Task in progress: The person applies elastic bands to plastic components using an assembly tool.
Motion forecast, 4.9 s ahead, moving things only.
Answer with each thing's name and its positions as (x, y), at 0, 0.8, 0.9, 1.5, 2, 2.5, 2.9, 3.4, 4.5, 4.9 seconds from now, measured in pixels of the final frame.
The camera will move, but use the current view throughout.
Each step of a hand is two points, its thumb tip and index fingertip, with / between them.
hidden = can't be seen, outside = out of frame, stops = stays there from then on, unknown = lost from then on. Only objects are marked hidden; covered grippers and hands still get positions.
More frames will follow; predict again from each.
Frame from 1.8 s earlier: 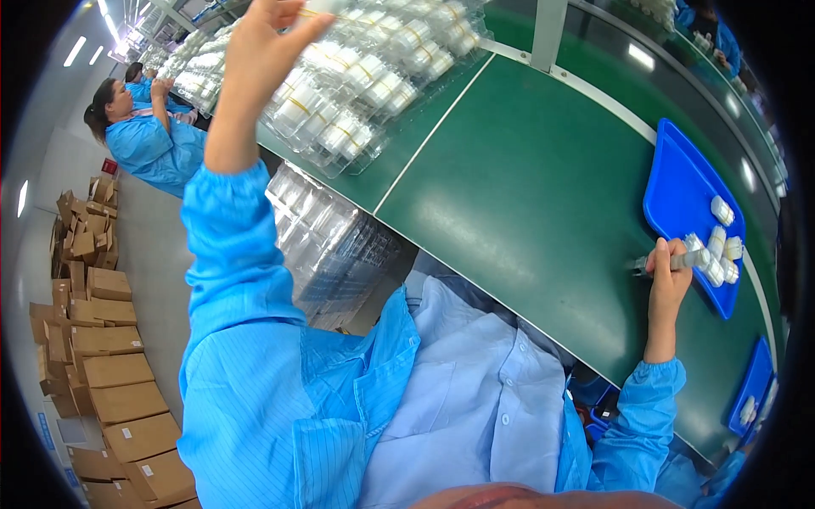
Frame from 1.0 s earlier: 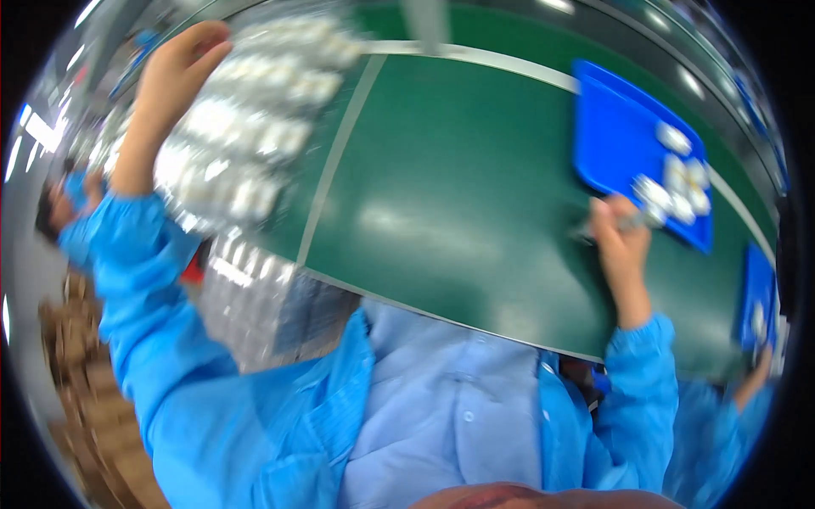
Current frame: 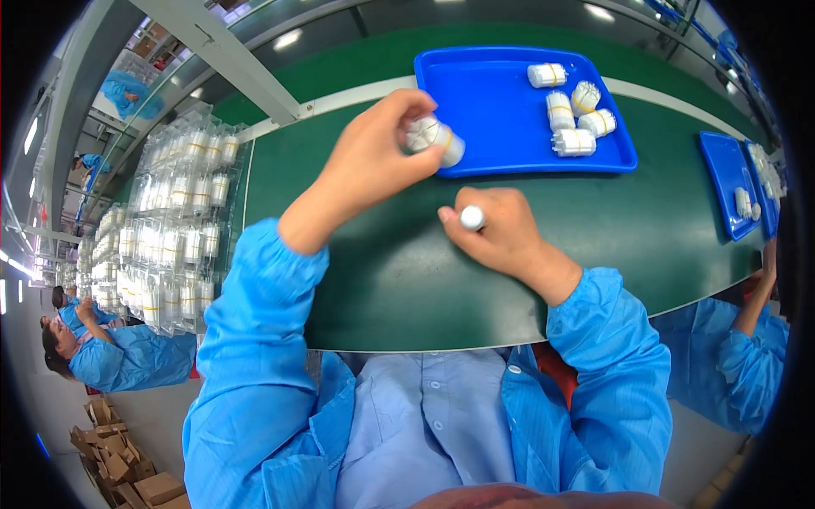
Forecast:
assembly tool with translucent handle: (472, 218) (517, 212) (516, 209) (509, 206) (518, 205) (522, 201) (530, 196) (518, 201) (526, 198) (545, 176)
banded bundle of white plastic parts: (434, 140) (442, 243) (442, 242) (446, 241) (448, 242) (451, 242) (454, 241) (454, 243) (453, 243) (448, 237)
left hand: (442, 152)/(440, 116) (457, 260)/(454, 211) (456, 260)/(449, 200) (452, 255)/(444, 196) (460, 259)/(451, 192) (460, 261)/(449, 194) (457, 258)/(448, 193) (462, 259)/(455, 196) (458, 263)/(452, 188) (453, 245)/(459, 201)
right hand: (447, 211)/(472, 219) (469, 190)/(486, 224) (469, 187)/(487, 222) (461, 195)/(485, 226) (469, 188)/(486, 221) (471, 183)/(490, 220) (481, 177)/(498, 216) (469, 185)/(490, 219) (478, 178)/(496, 217) (504, 154)/(514, 191)

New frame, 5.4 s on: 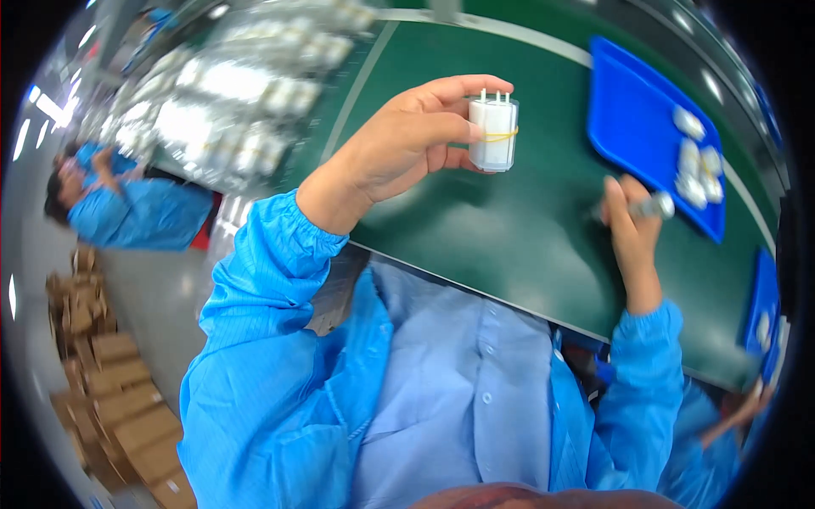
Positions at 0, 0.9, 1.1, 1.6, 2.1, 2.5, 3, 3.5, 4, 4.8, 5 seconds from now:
assembly tool with translucent handle: (634, 209) (622, 218) (629, 230) (576, 230) (569, 229) (648, 211) (658, 219) (668, 222) (657, 220) (653, 224) (668, 231)
banded bundle of white plastic parts: (493, 134) (201, 71) hidden hidden hidden hidden hidden hidden hidden hidden hidden
banded bundle of white plastic parts: (691, 191) (691, 191) (691, 191) (691, 191) (673, 170) (573, 164) (574, 212) (580, 213) stops
left hand: (479, 123)/(502, 85) (199, 74)/(189, 67) (216, 38)/(213, 31) (657, 147)/(686, 156) (661, 171)/(668, 147) (566, 169)/(585, 137) (567, 239)/(596, 173) (569, 235)/(594, 182) (571, 236)/(594, 197) (569, 235)/(595, 194) (569, 235)/(594, 183)
right hand: (605, 180)/(616, 214) (600, 189)/(607, 220) (598, 196)/(614, 226) (571, 205)/(588, 221) (566, 206)/(584, 220) (619, 177)/(625, 205) (631, 180)/(626, 216) (646, 182)/(637, 219) (627, 181)/(627, 220) (621, 187)/(624, 223) (638, 191)/(633, 229)

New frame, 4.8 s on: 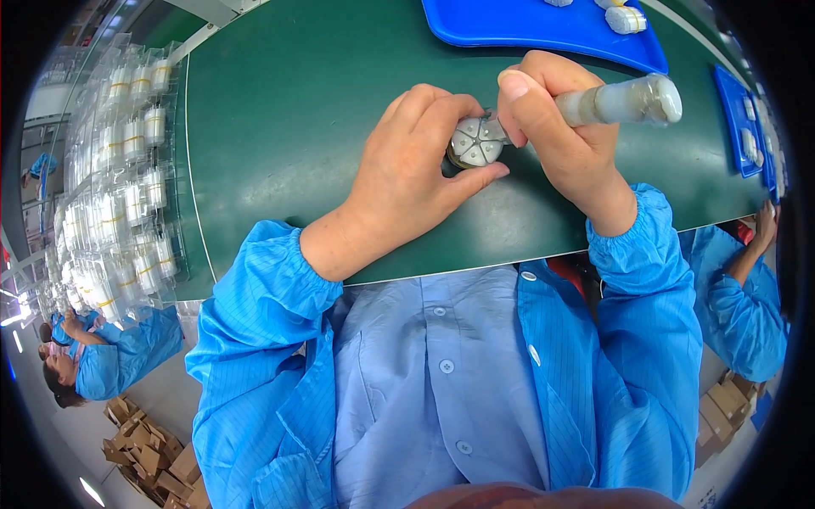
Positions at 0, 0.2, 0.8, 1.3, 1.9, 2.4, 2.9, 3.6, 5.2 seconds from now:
assembly tool with translucent handle: (573, 108) (601, 110) (585, 118) (585, 112) (601, 114) (574, 127) (579, 112) (555, 151) (487, 198)
banded bundle of white plastic parts: (475, 143) (469, 141) (477, 146) (478, 146) (469, 139) (470, 144) (471, 146) (438, 118) hidden
left hand: (473, 161)/(476, 100) (472, 163)/(465, 90) (471, 168)/(465, 95) (474, 176)/(469, 97) (475, 166)/(467, 90) (473, 164)/(463, 85) (480, 171)/(474, 91) (425, 96)/(445, 81) (64, 195)/(61, 182)
right hand: (497, 81)/(530, 124) (525, 74)/(546, 128) (515, 84)/(539, 132) (512, 81)/(540, 124) (538, 71)/(553, 126) (513, 91)/(535, 133) (505, 84)/(534, 126) (477, 104)/(517, 121) (442, 160)/(484, 161)

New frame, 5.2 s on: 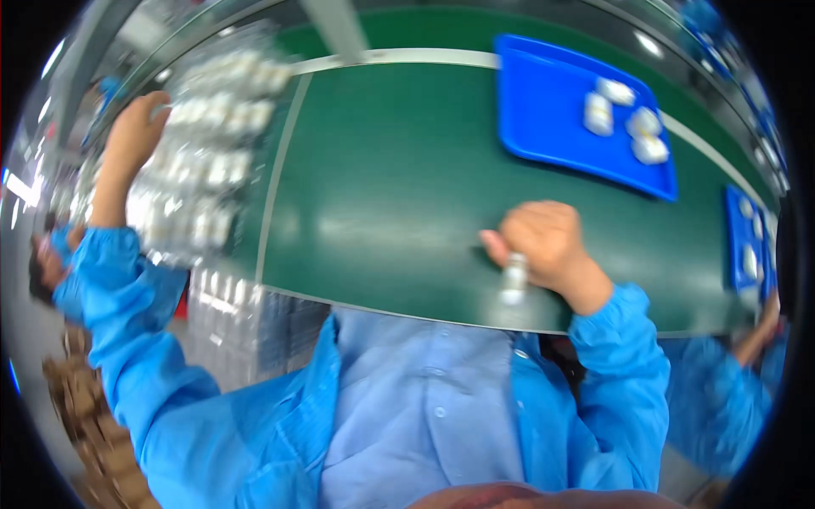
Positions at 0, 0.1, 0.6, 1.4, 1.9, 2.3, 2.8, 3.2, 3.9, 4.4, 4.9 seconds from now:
assembly tool with translucent handle: (514, 272) (501, 287) (531, 265) (597, 217) (579, 221) (596, 214) (592, 227) (614, 210) (595, 204) (587, 224) (608, 218)
banded bundle of white plastic parts: (599, 113) (599, 113) (566, 148) (497, 215) (504, 223) (511, 221) (520, 229) (517, 230) (511, 220) (501, 223) (509, 224)
left hand: (165, 109)/(166, 97) (297, 32)/(306, 20) (619, 134)/(611, 104) (498, 239)/(506, 197) (504, 246)/(515, 199) (511, 243)/(524, 187) (521, 247)/(525, 210) (517, 247)/(526, 217) (518, 245)/(525, 204) (502, 243)/(514, 203) (506, 248)/(517, 205)
right hand: (491, 235)/(520, 245) (485, 245)/(516, 254) (509, 229)/(536, 238) (561, 186)/(567, 216) (534, 190)/(547, 224) (558, 182)/(563, 216) (572, 198)/(575, 225) (605, 177)/(599, 208) (579, 175)/(578, 202) (556, 190)/(564, 218) (575, 184)/(579, 222)

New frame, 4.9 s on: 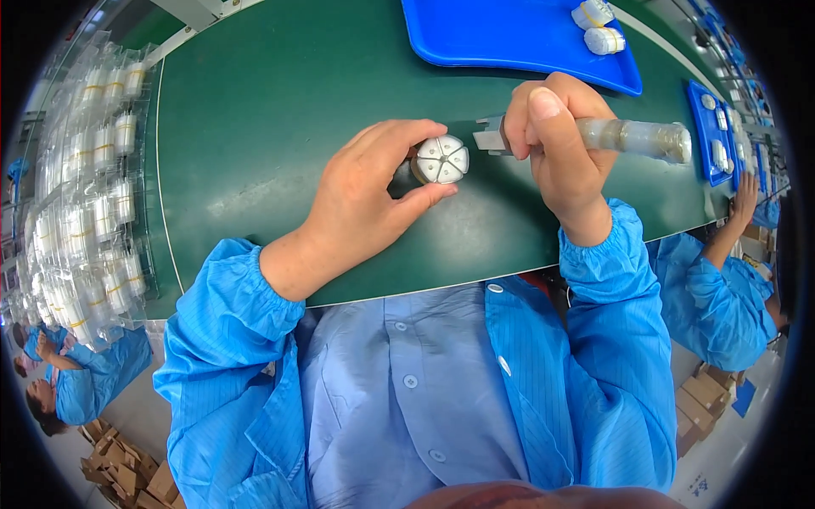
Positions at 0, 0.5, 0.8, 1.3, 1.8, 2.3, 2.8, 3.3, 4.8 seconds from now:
assembly tool with translucent handle: (583, 134) (543, 145) (565, 149) (597, 137) (561, 153) (578, 141) (563, 148) (569, 144) (550, 112)
banded bundle of white plastic parts: (439, 160) (438, 166) (434, 170) (443, 164) (447, 168) (449, 172) (443, 169) (450, 170) (407, 129)
left hand: (444, 189)/(443, 133) (452, 193)/(436, 142) (444, 194)/(441, 140) (447, 191)/(443, 115) (447, 195)/(450, 109) (447, 197)/(450, 110) (444, 192)/(449, 107) (439, 196)/(454, 108) (424, 157)/(407, 91)
right hand: (526, 93)/(540, 142) (474, 115)/(506, 158) (505, 111)/(521, 158) (547, 84)/(553, 136) (482, 115)/(503, 154) (512, 99)/(528, 153) (493, 117)/(512, 158) (497, 113)/(515, 159) (486, 88)/(503, 123)

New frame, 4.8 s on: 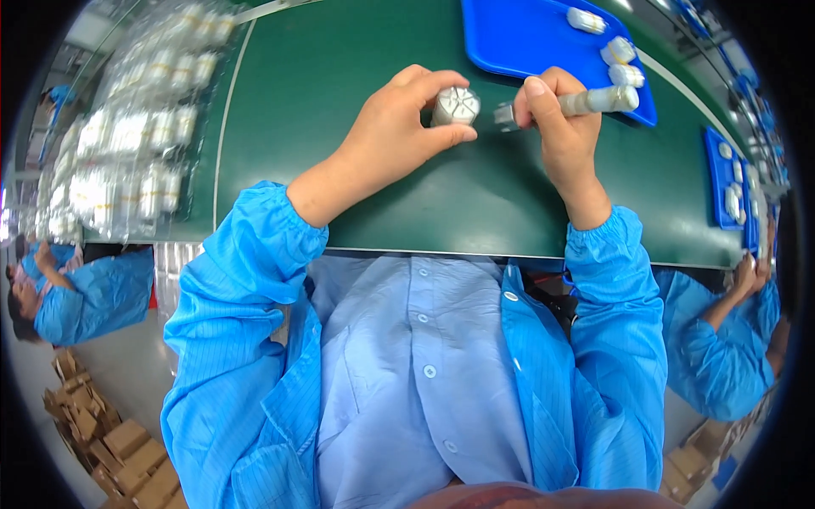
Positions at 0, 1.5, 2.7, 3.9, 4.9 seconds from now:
assembly tool with translucent handle: (568, 106) (554, 130) (572, 112) (574, 121) (502, 281)
banded bundle of white plastic parts: (456, 108) (460, 101) (475, 133) (448, 104) (103, 121)
left hand: (465, 133)/(461, 80) (448, 78)/(468, 82) (482, 163)/(476, 114) (419, 76)/(473, 66) (108, 121)/(89, 114)
right hand: (521, 81)/(532, 112) (485, 130)/(528, 135) (529, 80)/(532, 116) (529, 86)/(538, 112) (480, 307)/(464, 436)

